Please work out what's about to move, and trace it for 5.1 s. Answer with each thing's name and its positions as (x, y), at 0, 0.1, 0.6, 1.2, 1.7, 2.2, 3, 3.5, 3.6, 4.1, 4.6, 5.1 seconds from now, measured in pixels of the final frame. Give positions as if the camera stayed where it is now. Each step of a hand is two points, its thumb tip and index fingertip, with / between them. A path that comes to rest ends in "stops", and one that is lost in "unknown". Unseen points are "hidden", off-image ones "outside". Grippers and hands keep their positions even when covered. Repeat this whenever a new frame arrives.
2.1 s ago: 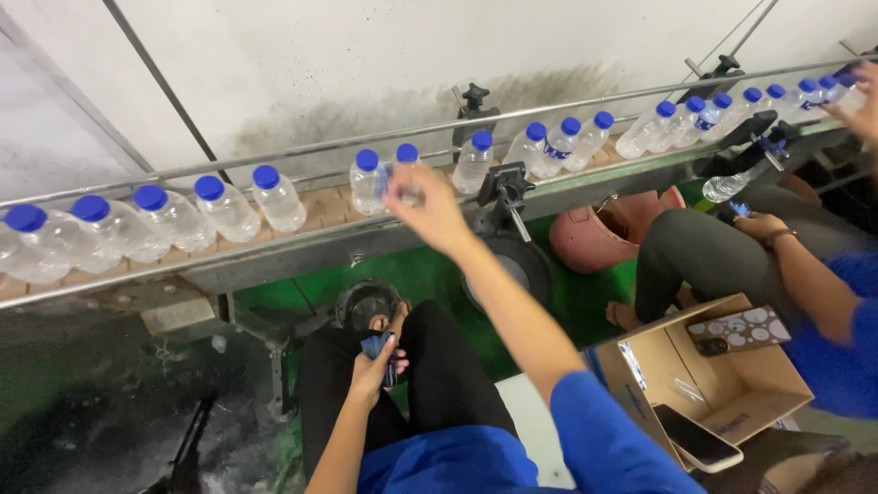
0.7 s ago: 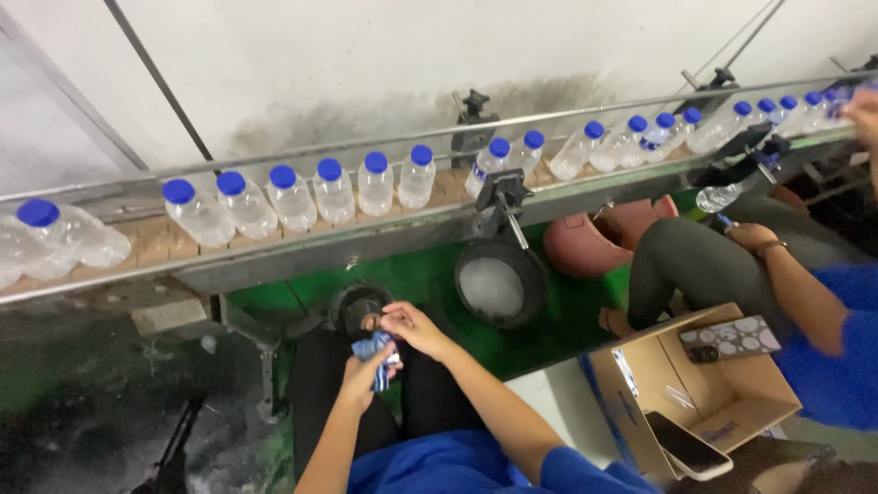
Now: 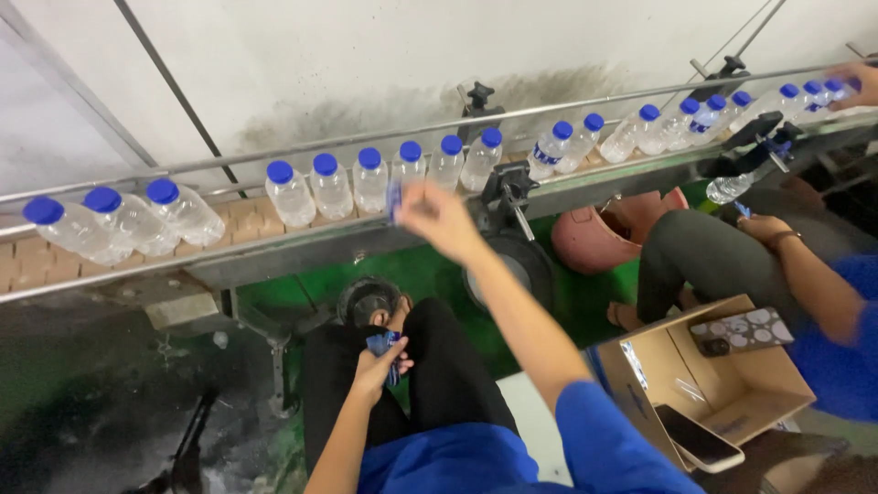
blue label sleeve: (395, 202) (389, 160) (406, 173) (682, 142) stops
blue label sleeve: hidden hidden hidden hidden hidden (418, 174) (473, 179) (537, 165) stops
blue label sleeve: hidden hidden hidden hidden hidden hidden hidden hidden hidden (383, 280) (333, 151) (376, 181)
left hand: (406, 339)/(404, 345) (411, 341)/(406, 349) (413, 339)/(406, 347) (400, 341)/(401, 339) (388, 330)/(398, 338) (392, 329)/(397, 339) (398, 340)/(399, 342) stops
right hand: (398, 213)/(402, 214) (393, 175)/(399, 173) (428, 186)/(420, 151) (399, 309)/(393, 302) (392, 337)/(400, 338) (393, 172)/(403, 166) (462, 181)/(455, 131) (396, 336)/(398, 330) (392, 349)/(393, 332) (393, 291)/(398, 289) (331, 178)/(334, 159) (383, 192)/(370, 167)

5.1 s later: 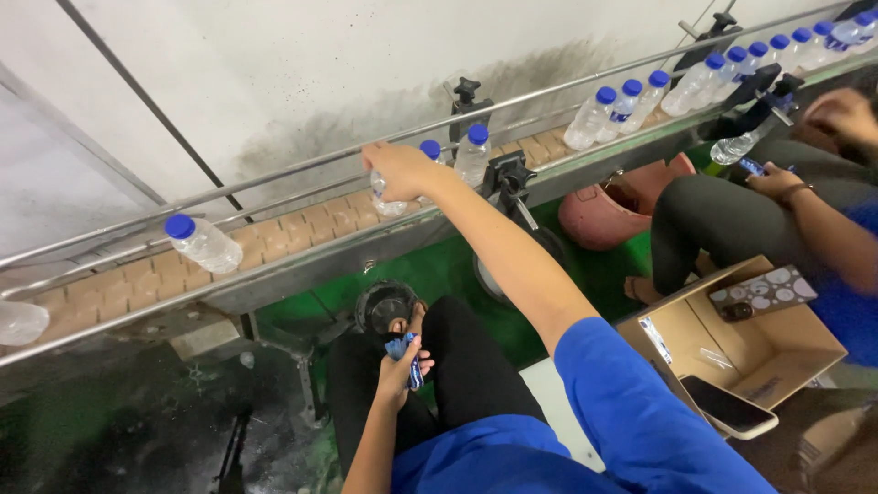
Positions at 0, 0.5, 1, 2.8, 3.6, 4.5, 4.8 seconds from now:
bundle of blue label sleeves: (405, 355) (408, 353) (389, 357) (434, 400) (287, 203) (310, 196) (309, 197)
blue label sleeve: (377, 187) (435, 174) (638, 82) stops
left hand: (418, 338)/(423, 343) (424, 334)/(425, 345) (403, 336)/(398, 349) (492, 426)/(492, 410) (296, 176)/(303, 198) (333, 186)/(328, 188) (330, 187)/(325, 187)
right hand: (385, 198)/(370, 175) (433, 190)/(417, 152) (404, 341)/(396, 326) (412, 350)/(400, 342) (339, 190)/(333, 183) (358, 167)/(350, 176) (338, 182)/(339, 183)

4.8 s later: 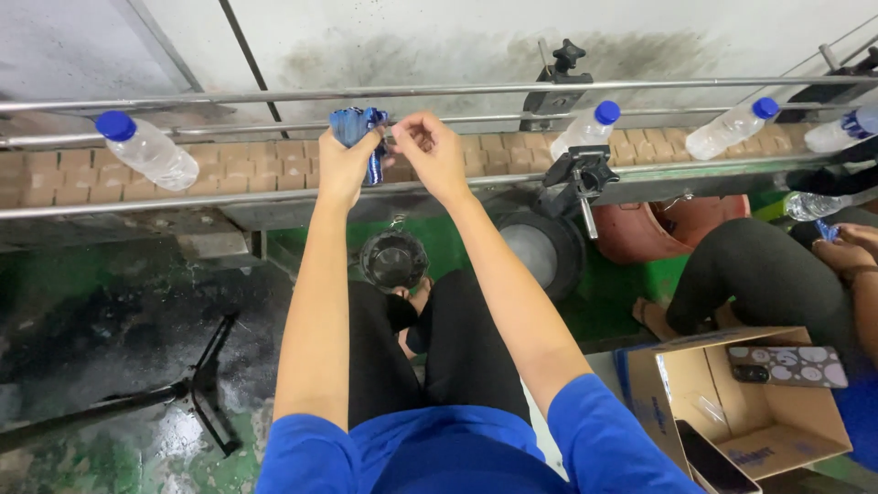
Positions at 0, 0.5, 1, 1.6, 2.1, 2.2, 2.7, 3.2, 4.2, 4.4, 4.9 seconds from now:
bundle of blue label sleeves: (357, 133) (354, 134) (368, 150) (288, 140) (291, 147) (292, 144) (294, 146) (307, 155) (302, 167) stops
blue label sleeve: hidden (390, 133) (430, 131) (455, 134) (448, 148) (454, 142) (500, 159) (828, 185) stops
left hand: (382, 129)/(376, 127) (382, 124)/(377, 134) (400, 142)/(378, 148) (307, 120)/(304, 139) (314, 125)/(318, 148) (315, 127)/(313, 143) (320, 127)/(318, 150) (331, 143)/(313, 153) (320, 149)/(300, 152) stops
right hand: (395, 128)/(395, 128) (403, 127)/(408, 127) (423, 110)/(424, 108) (390, 121)/(397, 113) (419, 134)/(418, 104) (434, 138)/(433, 105) (482, 156)/(480, 111) (427, 153)/(436, 139) (412, 187)/(419, 178) (417, 188)/(420, 179) (441, 168)/(443, 155)

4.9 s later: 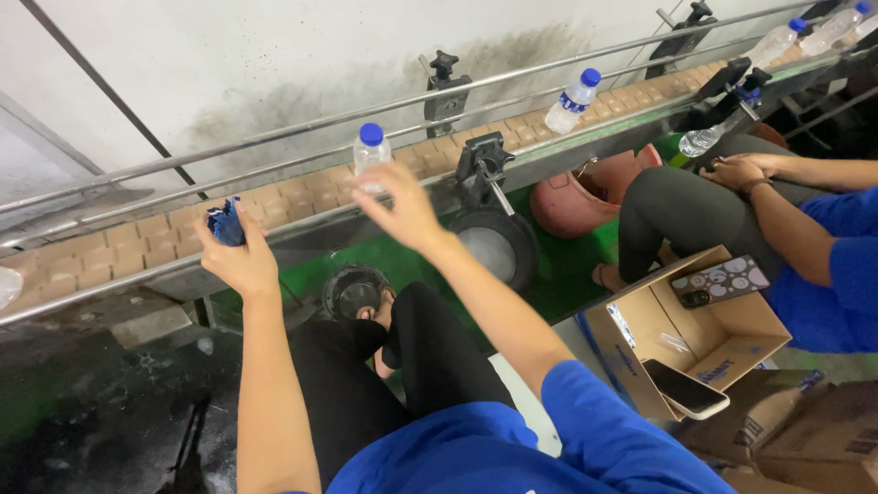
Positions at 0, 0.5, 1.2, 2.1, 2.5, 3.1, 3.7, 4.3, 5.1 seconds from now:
bundle of blue label sleeves: (226, 224) (230, 225) (231, 228) (317, 250) (334, 253) (325, 247) (306, 240) (300, 238) (294, 253)
blue label sleeve: hidden hidden hidden hidden hidden hidden hidden (404, 184) (327, 163)
left hand: (239, 204)/(222, 209) (239, 206)/(224, 212) (243, 205)/(219, 212) (329, 224)/(334, 234) (354, 234)/(355, 242) (345, 243)/(343, 240) (327, 222)/(320, 227) (323, 224)/(320, 231) (306, 246)/(283, 226)
right hand: (356, 192)/(354, 181) (415, 163)/(413, 88) (351, 165)/(353, 147) (348, 245)/(344, 180) (353, 312)/(319, 204) (330, 263)/(320, 185) (331, 229)/(333, 206) (358, 181)/(359, 182) (316, 175)/(302, 155)

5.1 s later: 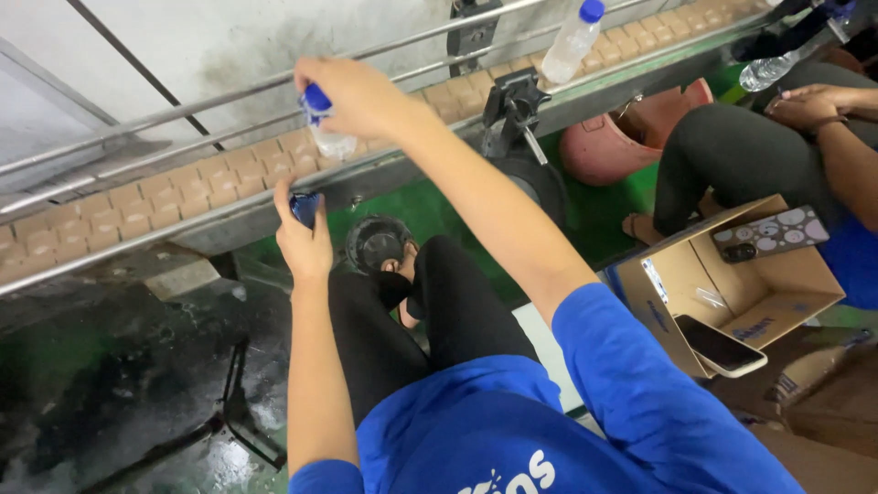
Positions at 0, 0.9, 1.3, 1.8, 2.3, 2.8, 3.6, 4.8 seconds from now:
blue label sleeve: (313, 110) (431, 103) (522, 86) (522, 86) (522, 86) hidden hidden hidden
left hand: (317, 200)/(292, 180) (317, 201)/(287, 178) (314, 201)/(283, 178) (325, 203)/(280, 174) (320, 214)/(278, 175) stops
right hand: (322, 122)/(305, 100) (426, 110)/(415, 67) (362, 127)/(360, 112) (351, 174)/(346, 157) (365, 176)/(345, 156) (368, 181)/(344, 158) stops

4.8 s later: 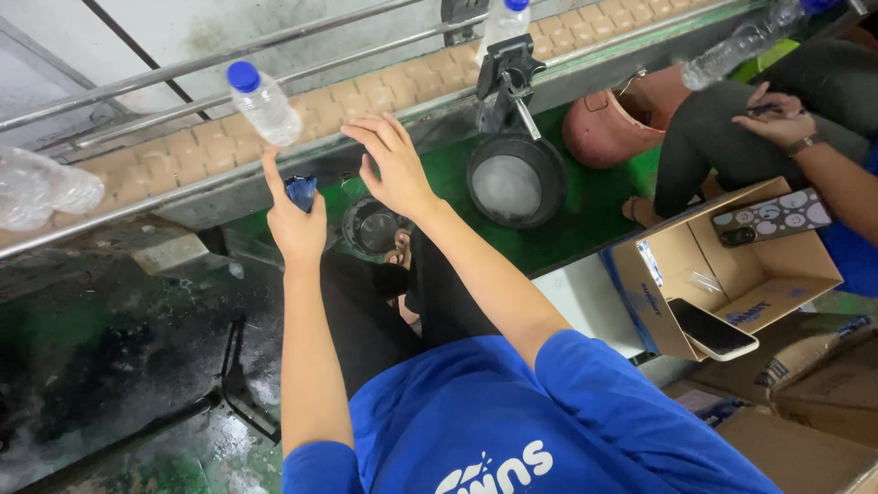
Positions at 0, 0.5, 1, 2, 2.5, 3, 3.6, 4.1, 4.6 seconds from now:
bundle of blue label sleeves: (302, 192) (300, 193) (359, 248) (373, 261) stops
blue label sleeve: hidden hidden hidden (391, 246) (292, 46) (358, 57) (439, 28) outside outside
left hand: (312, 190)/(268, 147) (314, 194)/(266, 150) (378, 240)/(372, 242) (386, 246)/(381, 249) (391, 245)/(393, 246) (394, 246)/(395, 250) stops
right hand: (364, 155)/(339, 127) (364, 157)/(340, 128) (386, 221)/(370, 195) (394, 242)/(396, 235) (313, 62)/(316, 54) (381, 75)/(362, 28) (368, 65)/(353, 15) (341, 90)/(340, 53) (339, 96)/(338, 48)

